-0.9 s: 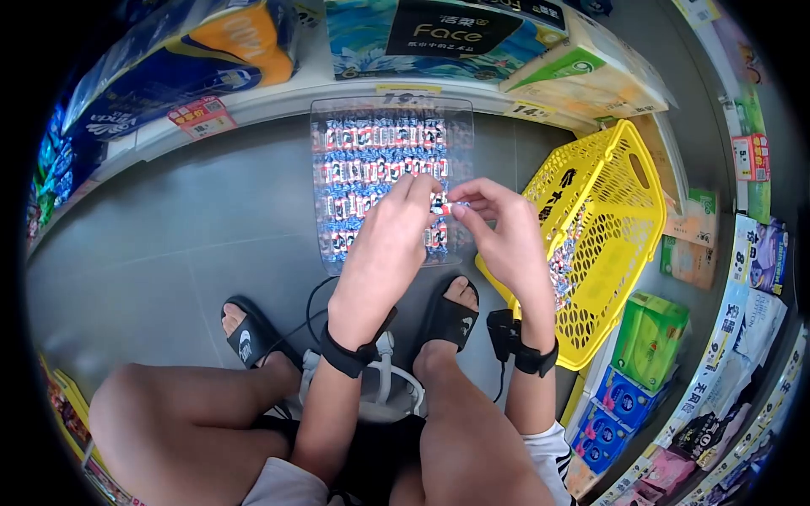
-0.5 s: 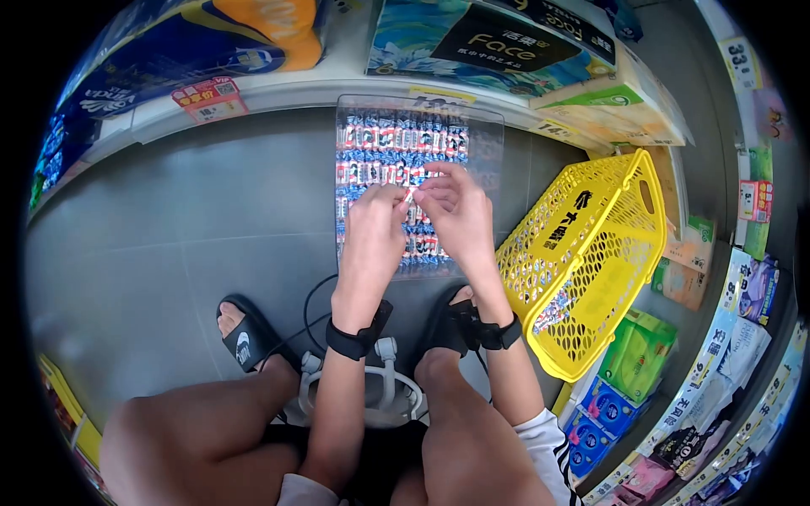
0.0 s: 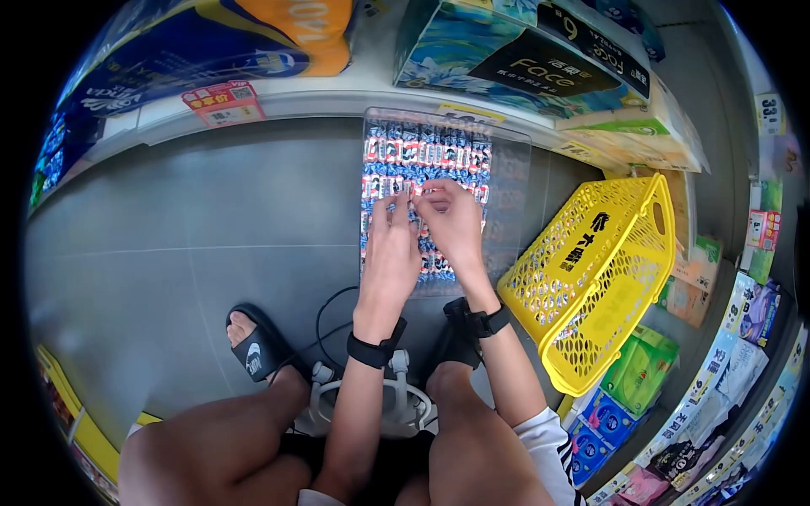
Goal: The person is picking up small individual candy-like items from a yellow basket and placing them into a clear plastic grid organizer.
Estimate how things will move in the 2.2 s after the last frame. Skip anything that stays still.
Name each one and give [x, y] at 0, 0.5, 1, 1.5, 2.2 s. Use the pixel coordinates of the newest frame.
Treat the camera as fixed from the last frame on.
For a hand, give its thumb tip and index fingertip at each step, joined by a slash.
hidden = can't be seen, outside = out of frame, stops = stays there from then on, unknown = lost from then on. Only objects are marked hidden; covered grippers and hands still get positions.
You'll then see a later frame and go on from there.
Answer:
left hand: [407, 226]/[406, 194] [405, 243]/[404, 195] [405, 237]/[406, 195] [413, 229]/[416, 193] [531, 274]/[545, 242]
right hand: [418, 195]/[424, 184] [414, 191]/[414, 180] [414, 190]/[414, 179] [432, 197]/[430, 182] [554, 284]/[558, 273]

